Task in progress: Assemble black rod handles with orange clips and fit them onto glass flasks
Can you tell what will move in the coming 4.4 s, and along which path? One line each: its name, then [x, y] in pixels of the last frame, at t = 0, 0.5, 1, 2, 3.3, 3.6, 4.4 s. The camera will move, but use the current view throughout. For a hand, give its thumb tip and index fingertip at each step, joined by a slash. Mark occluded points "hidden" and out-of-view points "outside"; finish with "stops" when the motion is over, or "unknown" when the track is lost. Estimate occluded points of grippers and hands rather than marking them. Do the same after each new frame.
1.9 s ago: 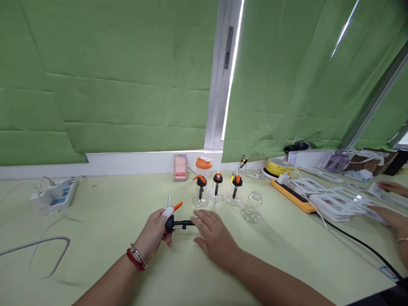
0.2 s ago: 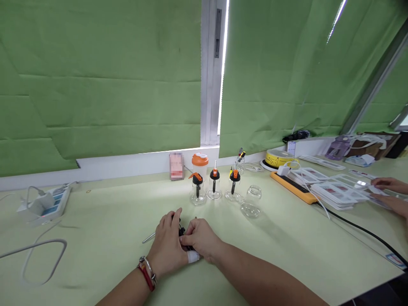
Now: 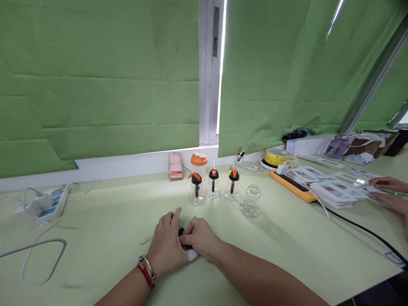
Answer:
black cap with metal spout: [180, 229] [181, 226] [181, 227] [181, 226] [179, 228] [171, 222] [172, 217]
black pump tube: [186, 245] [186, 237] [186, 236] [185, 236] [184, 237] [177, 232] [180, 231]
left hand: [193, 246]/[182, 209] [190, 239]/[180, 207] [190, 238]/[181, 208] [188, 235]/[182, 209] [189, 242]/[181, 213] [183, 237]/[173, 209] [184, 241]/[182, 218]
right hand: [180, 242]/[188, 235] [195, 231]/[186, 226] [192, 232]/[180, 228] [191, 232]/[179, 236] [202, 233]/[199, 239] [197, 238]/[189, 238] [183, 235]/[188, 246]

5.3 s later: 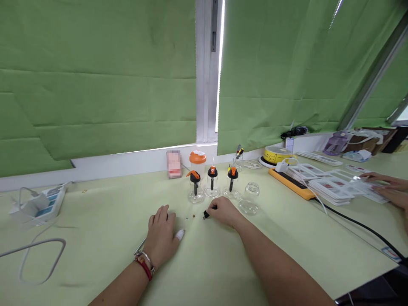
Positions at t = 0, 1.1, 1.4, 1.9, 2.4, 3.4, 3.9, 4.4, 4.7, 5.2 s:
black cap with metal spout: hidden [163, 219] [163, 219] [168, 216] [167, 222] [183, 236] [176, 234] [165, 226] [170, 225] [193, 197]
orange lever clip: hidden [158, 227] [158, 227] [161, 242] [161, 250] [174, 234] [165, 230] [158, 254] [163, 254] [159, 233]
black pump tube: [208, 212] [214, 220] [211, 221] [206, 216] [208, 214] [206, 216] stops
thin metal spring: hidden hidden hidden hidden hidden hidden [189, 217] [182, 222] stops
left hand: [179, 229]/[177, 220] [210, 233]/[210, 225] [207, 229]/[207, 225] [176, 216]/[174, 208] [165, 230]/[168, 214] [176, 244]/[187, 220] [169, 244]/[180, 225] [161, 236]/[168, 222] [165, 236]/[174, 223] [157, 229]/[162, 225]
right hand: [210, 212]/[208, 215] [215, 221]/[217, 218] [214, 230]/[213, 221] [206, 223]/[206, 218] [201, 219]/[204, 217] [187, 238]/[195, 243] [191, 217]/[190, 221] [183, 231]/[184, 236] [181, 232]/[179, 236] [200, 205]/[196, 204]

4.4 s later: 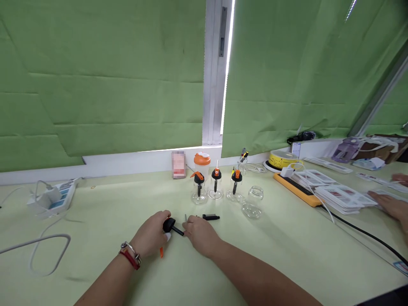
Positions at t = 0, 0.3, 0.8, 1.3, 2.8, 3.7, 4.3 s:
black cap with metal spout: [169, 224] [174, 223] [197, 197] [189, 200] [129, 215] [125, 217] [125, 217]
orange lever clip: [161, 251] [166, 251] [162, 231] [164, 236] stops
black pump head with orange lever: [199, 178] [199, 178] [199, 178] [199, 178] [198, 172] [172, 228] [170, 223]
clear glass flask: [199, 195] [199, 195] [199, 195] [199, 195] [196, 191] [165, 277] [166, 272]
left hand: [164, 233]/[171, 221] [168, 234]/[177, 222] [161, 227]/[166, 223] [167, 212]/[167, 204] [136, 217]/[133, 210] [181, 236]/[185, 219] [178, 230]/[183, 218]
right hand: [186, 231]/[186, 235] [184, 231]/[182, 234] [204, 206]/[199, 205] [199, 211]/[195, 206] [194, 180]/[199, 175] [204, 203]/[209, 222] [203, 208]/[205, 214]

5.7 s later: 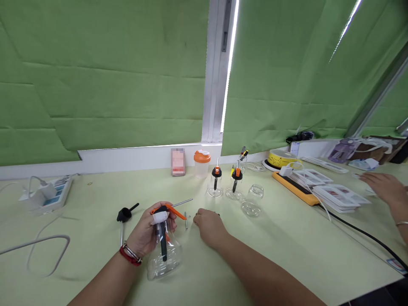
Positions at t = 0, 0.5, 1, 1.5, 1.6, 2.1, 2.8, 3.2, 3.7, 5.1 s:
black pump head with orange lever: [161, 212] [159, 212] [162, 209] [159, 215] [163, 216] [163, 218] [153, 214] [152, 211] [166, 213] [184, 215]
clear glass flask: [164, 253] [164, 253] [187, 219] [185, 216] [188, 219] [185, 219] [186, 216] [242, 213] [247, 210] [248, 208]
left hand: [170, 214]/[173, 207] [167, 209]/[170, 206] [164, 201]/[166, 199] [163, 202]/[163, 215] [163, 203]/[165, 214] [165, 203]/[166, 215] [158, 201]/[157, 213] [156, 199]/[157, 203] [173, 222]/[174, 207] [187, 221]/[183, 208]
right hand: [204, 227]/[200, 230] [199, 218]/[198, 221] [197, 212]/[191, 213] [194, 228]/[194, 201] [197, 218]/[194, 203] [193, 235]/[191, 206] [208, 221]/[188, 219] [235, 223]/[245, 203] [244, 222]/[253, 205] [207, 219]/[204, 221]

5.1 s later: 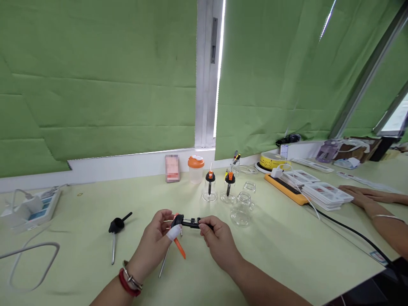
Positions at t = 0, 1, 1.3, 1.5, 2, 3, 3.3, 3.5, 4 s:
black pump head with orange lever: [178, 222] [182, 237] stops
left hand: [181, 227]/[178, 215] [187, 252]/[186, 214] [188, 249]/[184, 213] [189, 248]/[185, 213] [187, 240]/[181, 212] stops
right hand: [201, 224]/[199, 227] [181, 243]/[192, 240] [183, 240]/[192, 236] [183, 238]/[192, 235] [191, 234]/[188, 230] [193, 235]/[182, 233] stops

